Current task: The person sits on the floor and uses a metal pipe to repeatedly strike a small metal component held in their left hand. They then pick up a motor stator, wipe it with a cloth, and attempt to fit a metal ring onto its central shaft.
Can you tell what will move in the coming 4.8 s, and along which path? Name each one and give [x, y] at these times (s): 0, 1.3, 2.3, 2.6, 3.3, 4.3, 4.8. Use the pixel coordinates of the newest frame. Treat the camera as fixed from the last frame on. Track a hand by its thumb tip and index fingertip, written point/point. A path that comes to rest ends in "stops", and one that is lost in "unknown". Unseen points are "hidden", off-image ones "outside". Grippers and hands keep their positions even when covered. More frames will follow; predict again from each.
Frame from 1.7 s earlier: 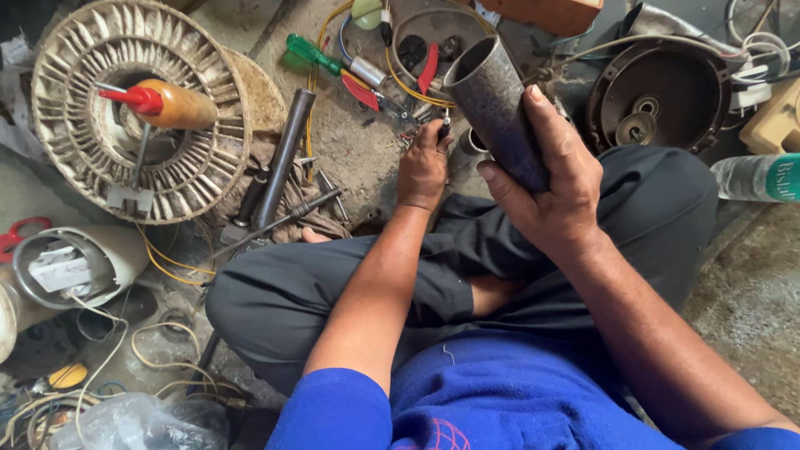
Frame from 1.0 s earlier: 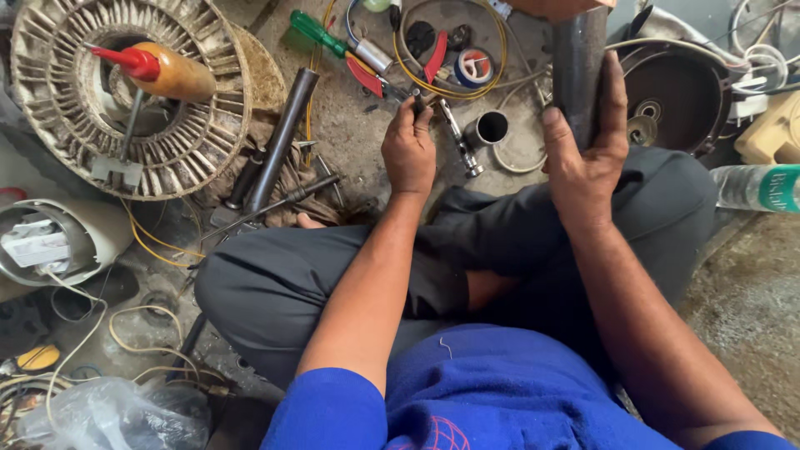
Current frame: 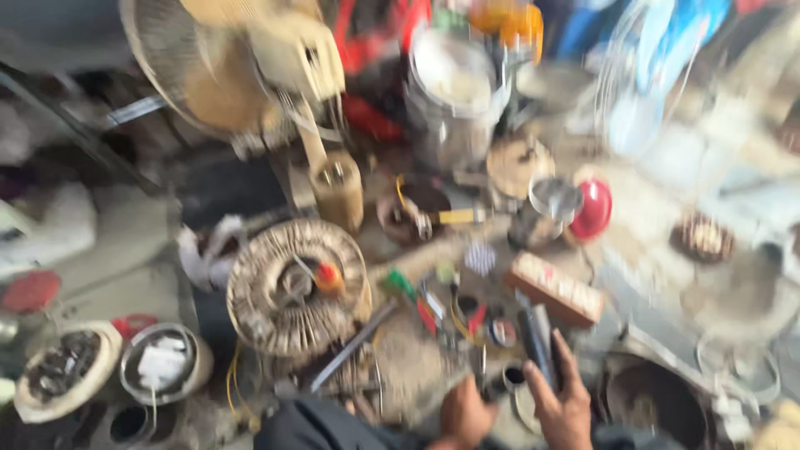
long dark steel pipe: [540, 350] [528, 374] [508, 370] [481, 370] [521, 346] [496, 357] [471, 370]
small metal punch: hidden [422, 350] [448, 356] stops
left hand: [496, 398]/[476, 373] [431, 354]/[426, 352] [451, 361]/[448, 350] stops
right hand: [528, 357]/[556, 324] [536, 406]/[543, 360] [503, 405]/[539, 361] [475, 403]/[511, 360] [507, 387]/[551, 354] [492, 391]/[518, 347] [478, 404]/[498, 358]

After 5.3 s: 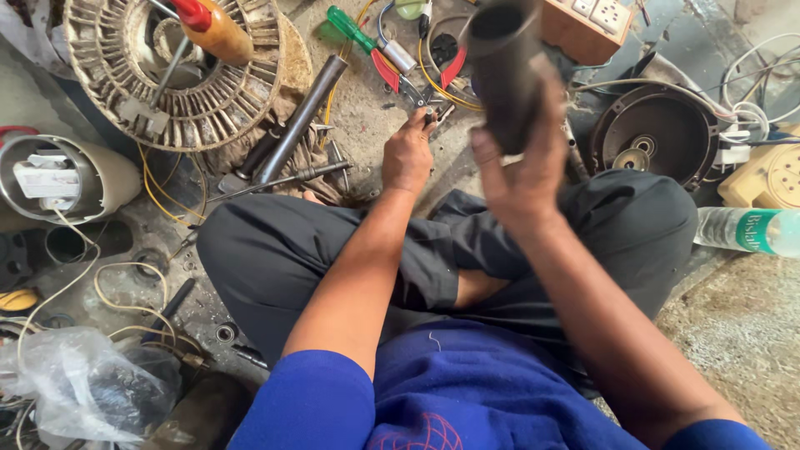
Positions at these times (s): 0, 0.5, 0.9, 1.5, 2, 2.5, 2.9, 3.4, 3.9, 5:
long dark steel pipe: [505, 75] [500, 83] [501, 75] [519, 57] [501, 74] [519, 69] [479, 123] [528, 75] [519, 87] [492, 76]
right hand: [476, 132]/[537, 71] [478, 132]/[537, 83] [491, 131]/[531, 84] [499, 120]/[553, 69] [490, 126]/[527, 80] [501, 125]/[548, 78] [478, 153]/[506, 111] [514, 121]/[547, 80] [506, 130]/[535, 93] [483, 137]/[524, 85]

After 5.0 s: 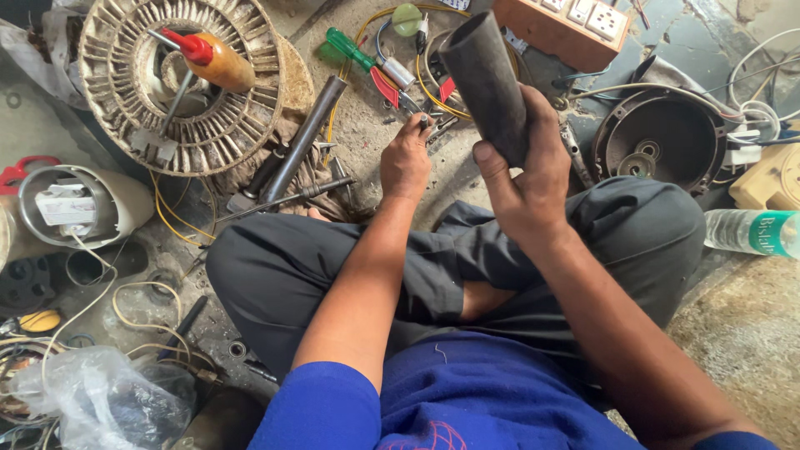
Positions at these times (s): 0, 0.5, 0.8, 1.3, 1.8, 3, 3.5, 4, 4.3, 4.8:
long dark steel pipe: [489, 90] [543, 139] [498, 146] [466, 97] [453, 113] [479, 172] hidden hidden hidden hidden
small metal punch: [424, 124] [358, 115] [387, 124] [401, 127] [398, 129] [363, 140] stops
steel motor shaft with bearing: [440, 132] [440, 132] [440, 132] [440, 132] [440, 132] hidden [452, 120] [422, 139] [401, 153] [378, 217]
left hand: [427, 127]/[426, 121] [365, 109]/[367, 104] [396, 122]/[394, 118] [406, 130]/[406, 124] [403, 133]/[405, 126] [426, 117]/[420, 112] [504, 121]/[500, 109] [477, 84]/[451, 62] [426, 143]/[369, 128] [201, 135]/[177, 125]
right hand: [483, 149]/[521, 98] [484, 174]/[511, 143] [466, 178]/[487, 154] [446, 146]/[483, 106] [453, 149]/[479, 117] [495, 191]/[499, 161] [525, 115]/[503, 112] [467, 54]/[451, 51] [480, 117]/[466, 120] [444, 183]/[444, 186]

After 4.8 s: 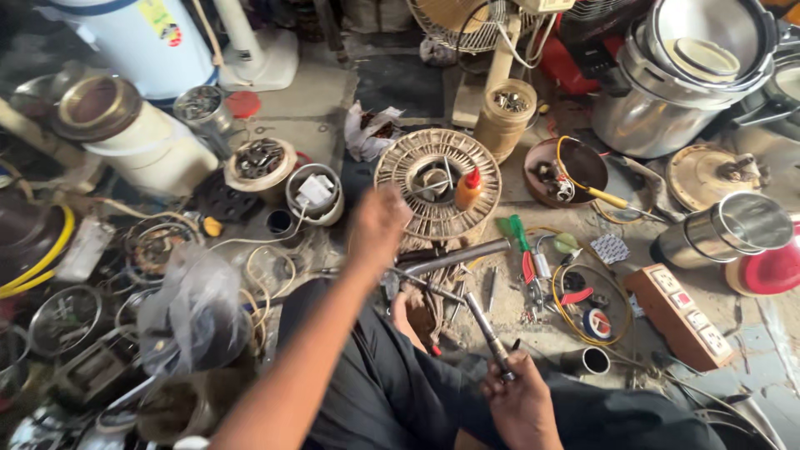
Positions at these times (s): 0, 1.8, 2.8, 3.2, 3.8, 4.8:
steel motor shaft with bearing: [489, 335] hidden [429, 319] [397, 333] [454, 222] [381, 329]
copper-wound motor stator: hidden hidden [334, 331] [340, 344] [342, 347] [382, 323]
stained whitish cloth: [371, 130] [381, 139] [357, 337] [358, 348] [385, 293] [332, 318]
left hand: [403, 210]/[393, 196] [397, 147]/[365, 141] [309, 334]/[338, 313] [318, 364]/[342, 328] [270, 356]/[338, 320] [338, 355]/[372, 278]

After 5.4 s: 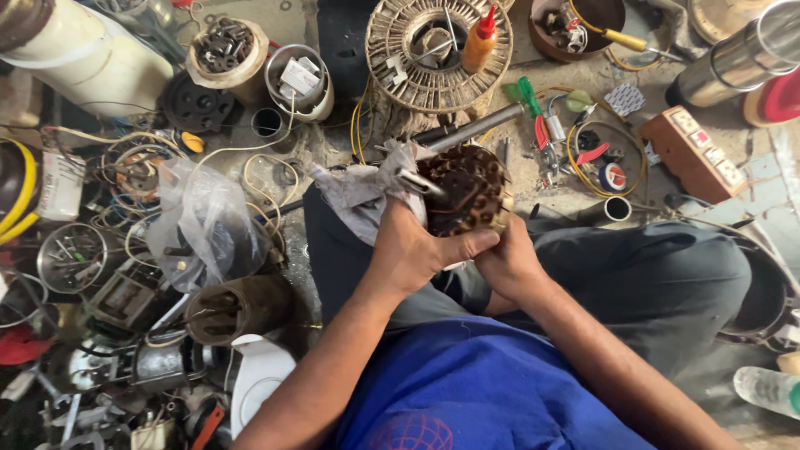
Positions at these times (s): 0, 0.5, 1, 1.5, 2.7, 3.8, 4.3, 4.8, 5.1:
steel motor shaft with bearing: [428, 188] [454, 190] [442, 191] [474, 173] [471, 174] [460, 179] [486, 173] [495, 176] [499, 179]
copper-wound motor stator: [462, 194] [473, 209] [477, 201] [504, 188] [487, 206] [486, 206] [507, 203] [513, 206] [518, 211]
stained whitish cloth: [362, 194] [360, 214] stops
left hand: [478, 232]/[451, 169] [342, 231]/[292, 205] [522, 272]/[428, 170] [516, 281]/[432, 145] [458, 296]/[458, 126] [475, 292]/[464, 143] [502, 284]/[467, 141] [508, 289]/[470, 145] [499, 297]/[480, 147]
right hand: [468, 236]/[460, 217] [485, 234]/[476, 215] [528, 207]/[492, 187] [514, 236]/[521, 201] [501, 241]/[492, 216] [492, 239]/[485, 217] [507, 238]/[514, 175] [513, 241]/[516, 178] [511, 246]/[527, 184]

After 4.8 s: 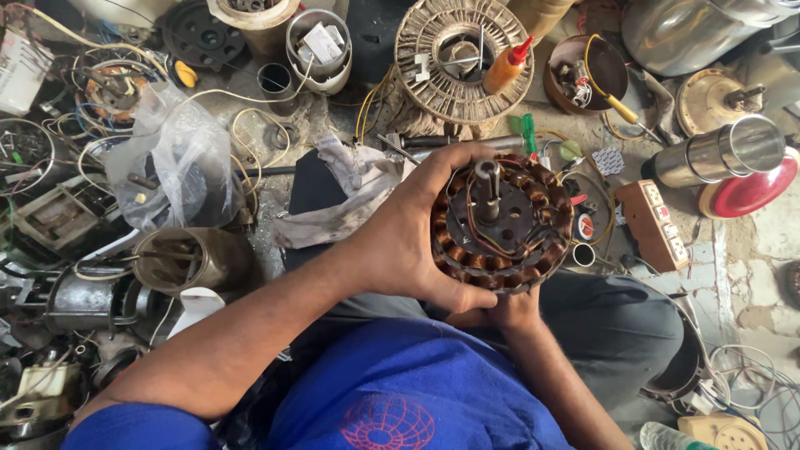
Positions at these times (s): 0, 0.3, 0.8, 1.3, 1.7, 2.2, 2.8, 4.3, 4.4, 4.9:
steel motor shaft with bearing: [489, 193] [491, 197] [453, 243] [437, 261] [434, 268] [463, 198] [450, 191] [355, 148] [354, 149] [350, 154]
short steel pipe sleeve: [579, 255] [579, 255] [579, 255] [579, 255] [579, 255] [579, 255] [550, 259] [465, 198] stops
copper-wound motor stator: [502, 224] [506, 230] [445, 222] [433, 247] [429, 252] [466, 197] [433, 182] [389, 181] [385, 178] [383, 178]
left hand: [483, 299]/[485, 153] [472, 305]/[494, 158] [403, 207]/[452, 207] [392, 222]/[425, 234] [379, 221]/[411, 226] [444, 165]/[460, 165] [417, 151]/[455, 157] [403, 160]/[435, 169] [399, 157]/[431, 170] [393, 155]/[421, 165]
right hand: [491, 257]/[506, 200] [487, 262]/[515, 209] [472, 279]/[507, 185] [442, 284]/[467, 212] [434, 272]/[462, 221] [513, 189]/[504, 177] [547, 267]/[564, 256] [465, 239]/[483, 198] [460, 236]/[487, 192] [454, 229]/[479, 196]

